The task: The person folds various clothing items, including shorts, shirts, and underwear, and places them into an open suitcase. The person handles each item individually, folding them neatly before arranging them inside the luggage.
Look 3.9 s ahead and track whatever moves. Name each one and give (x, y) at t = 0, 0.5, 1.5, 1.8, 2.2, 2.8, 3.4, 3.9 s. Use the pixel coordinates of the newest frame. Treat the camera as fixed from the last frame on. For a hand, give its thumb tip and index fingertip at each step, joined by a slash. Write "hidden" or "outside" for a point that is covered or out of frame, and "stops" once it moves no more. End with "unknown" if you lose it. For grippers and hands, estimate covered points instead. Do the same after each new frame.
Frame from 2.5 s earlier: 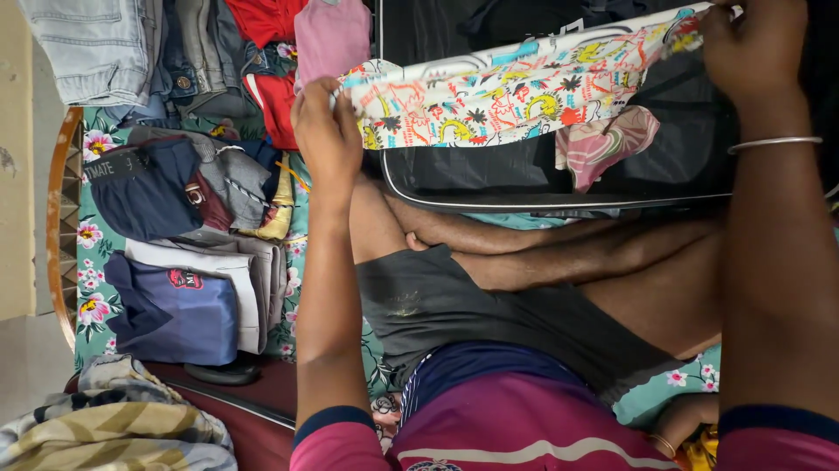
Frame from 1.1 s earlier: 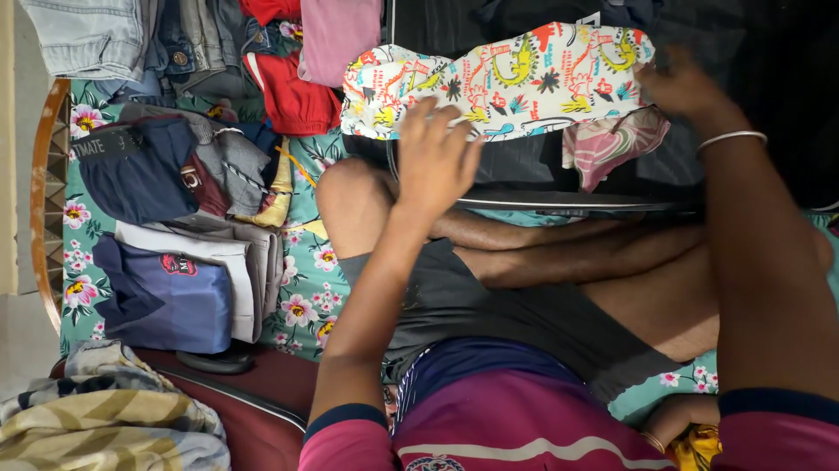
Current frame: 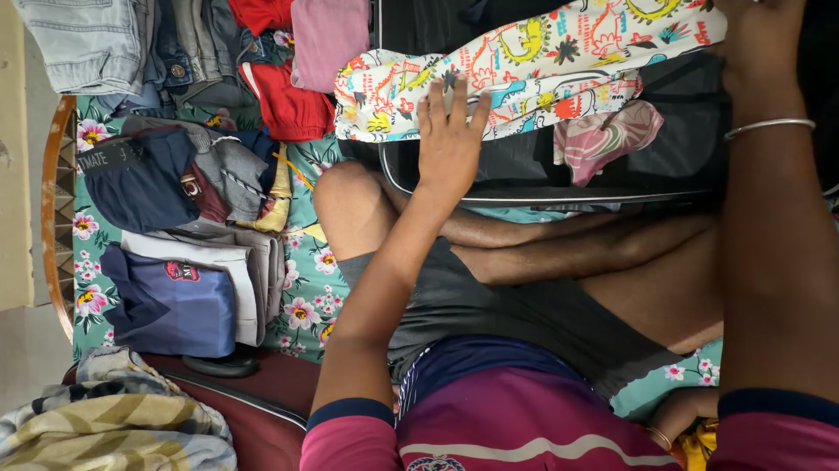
white dinosaur-print pants: (518, 76) (493, 89) (491, 84) (487, 76) (499, 80) (532, 88) (530, 87) (525, 83)
left hand: (471, 131)/(485, 93) (502, 165)/(495, 143) (516, 170)/(511, 115) (513, 130)/(511, 92) (488, 103)/(488, 84) (492, 104)/(484, 94) (507, 121)/(497, 110) (499, 113)/(487, 105)
right hand: (718, 4)/outside (631, 80)/(644, 66) (587, 93)/(589, 77) (623, 60)/(629, 49) (643, 53)/(650, 41) (765, 19)/(753, 9) outside outside

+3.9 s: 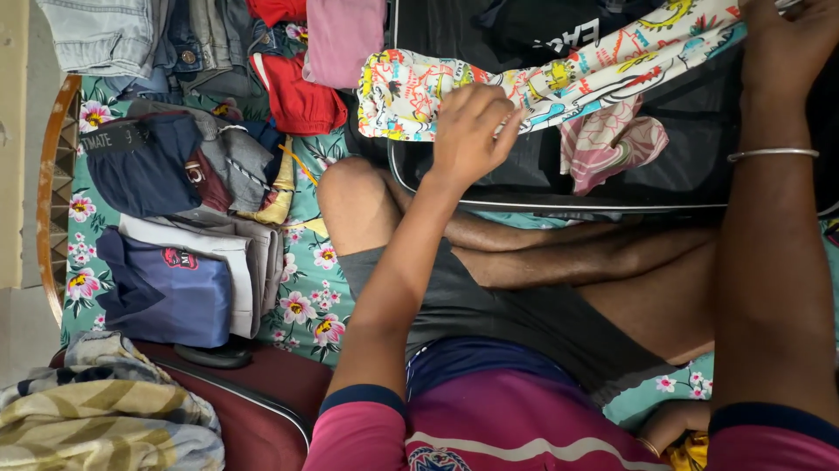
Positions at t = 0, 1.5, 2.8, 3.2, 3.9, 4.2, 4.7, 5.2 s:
white dinosaur-print pants: (540, 86) (567, 57) (548, 60) (546, 61) (558, 60) (543, 61) (494, 46) (488, 57)
left hand: (514, 114)/(503, 104) (466, 75)/(438, 53) (463, 67)/(438, 47) (465, 65)/(443, 43) (467, 66)/(443, 45) (472, 68)/(446, 45) (469, 64)/(458, 46) (473, 69)/(459, 49)
right hand: (755, 9)/(760, 12) (708, 30)/(689, 21) (571, 118)/(575, 91) (610, 77)/(616, 69) (661, 57)/(671, 31) (626, 52)/(624, 25) (471, 104)/(463, 74) (492, 107)/(487, 85)

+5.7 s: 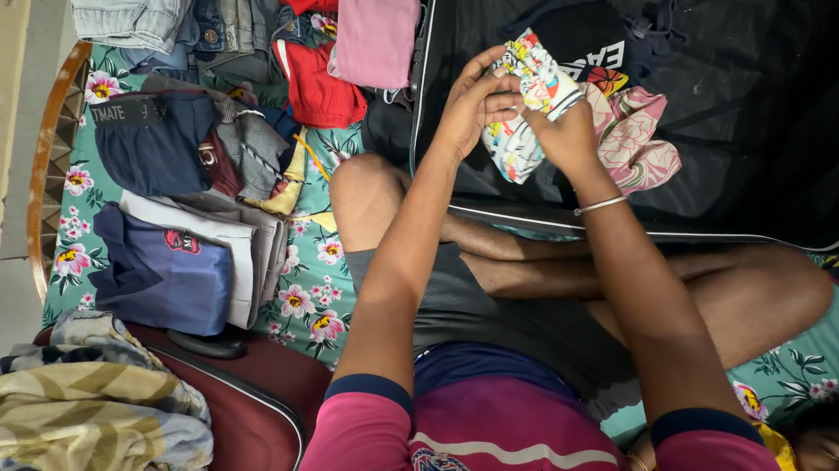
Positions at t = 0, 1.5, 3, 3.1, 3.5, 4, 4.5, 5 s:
white dinosaur-print pants: (531, 98) (537, 106) (305, 99) (304, 96) (312, 89) (317, 82) (323, 74) (301, 66)
left hand: (496, 69)/(502, 51) (527, 105)/(521, 66) (264, 69)/(251, 57) (269, 65)/(254, 50) (285, 65)/(273, 58) unknown
right hand: (521, 110)/(528, 77) (550, 83)/(578, 51) (573, 60)/(581, 49) (571, 61)/(580, 50) (566, 64)/(577, 50) (558, 64)/(570, 51) stops

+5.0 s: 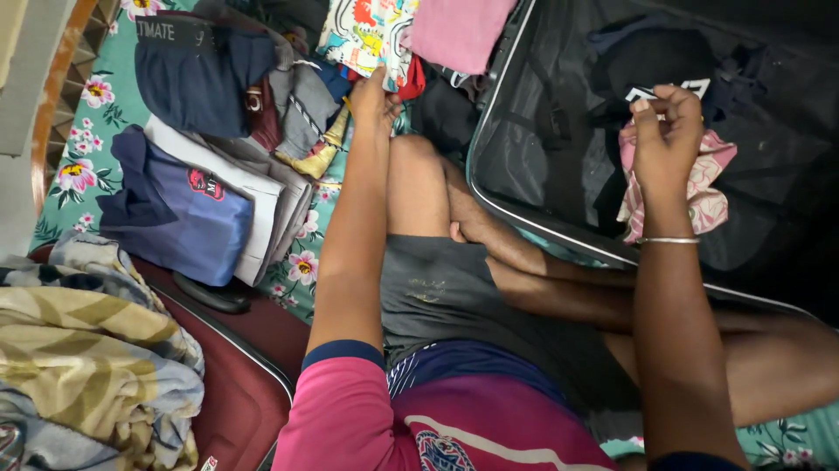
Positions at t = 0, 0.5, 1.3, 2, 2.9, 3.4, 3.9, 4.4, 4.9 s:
white dinosaur-print pants: (368, 31) (371, 30) (394, 33) (379, 40) stops
pink floral shorts: (680, 182) (680, 182) (680, 182) (680, 182) (657, 186) (690, 180) (696, 159) (670, 212) (650, 194)
left hand: (382, 65)/(386, 74) (372, 68)/(361, 72) (388, 31)/(376, 0) (593, 152)/(592, 140) (581, 165)/(575, 156) (582, 163)/(580, 152) (609, 181)/(593, 166) (579, 160)/(602, 96) (591, 160)/(600, 141)
right hand: (640, 103)/(655, 91) (640, 100)/(655, 89) (641, 101)/(656, 89) (711, 105)/(708, 104) (680, 206)/(688, 164) (758, 172)/(752, 169) (773, 156)/(769, 165) (718, 212)/(697, 211) (719, 165)/(732, 160)

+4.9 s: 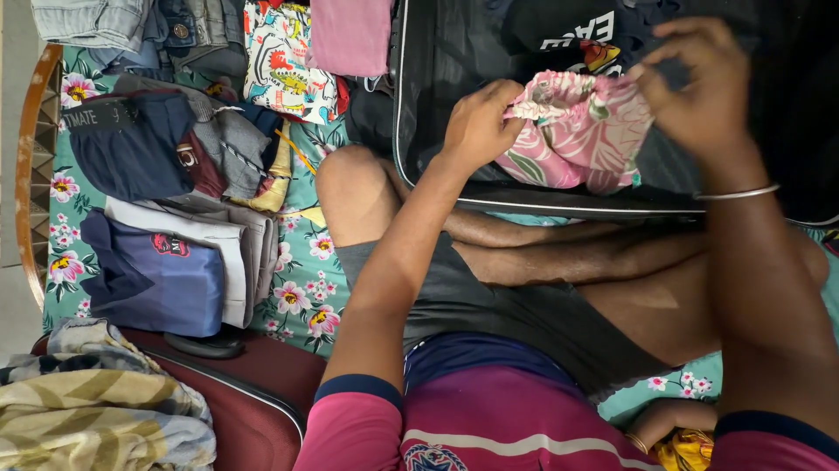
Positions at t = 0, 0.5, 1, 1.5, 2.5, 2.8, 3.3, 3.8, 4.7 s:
pink floral shorts: (577, 131) (571, 134) (582, 122) (583, 131) (568, 140) (561, 138) (533, 123) (599, 110) (556, 107)
left hand: (520, 114)/(521, 93) (524, 111)/(525, 87) (530, 96)/(519, 74) (538, 111)/(546, 97) (541, 108)/(541, 87) (527, 99)/(519, 90) (515, 78)/(514, 73) (528, 95)/(525, 89) (472, 68)/(476, 61)
right hand: (642, 80)/(653, 71) (602, 111)/(611, 90) (623, 86)/(638, 72) (606, 99)/(616, 86) (573, 118)/(583, 98) (572, 117)/(587, 88) (542, 146)/(541, 110) (699, 62)/(703, 50) (675, 110)/(692, 101)

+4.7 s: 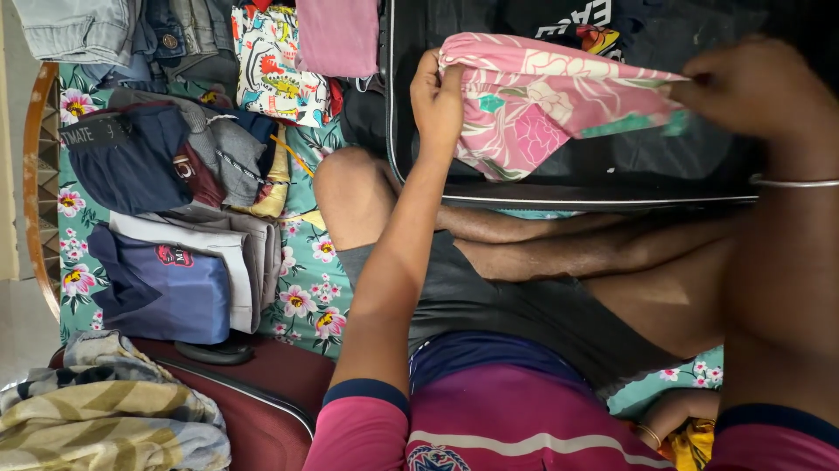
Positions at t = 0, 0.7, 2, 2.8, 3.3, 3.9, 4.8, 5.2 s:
pink floral shorts: (544, 99) (594, 55) (557, 75) (563, 80) (566, 71) (574, 63) (581, 55) (594, 39)
left hand: (460, 62)/(463, 55) (503, 10)/(498, 13) (461, 85)/(462, 78) (469, 107)/(462, 93) (483, 65)/(478, 46) (489, 67)/(506, 46) (500, 35)/(491, 28) (502, 35)/(498, 44)
right hand: (673, 93)/(691, 83) outside (590, 150)/(591, 136) (643, 105)/(659, 84) (542, 181)/(557, 167) (547, 155)/(567, 148) (657, 90)/(672, 87) (698, 39)/(727, 9)

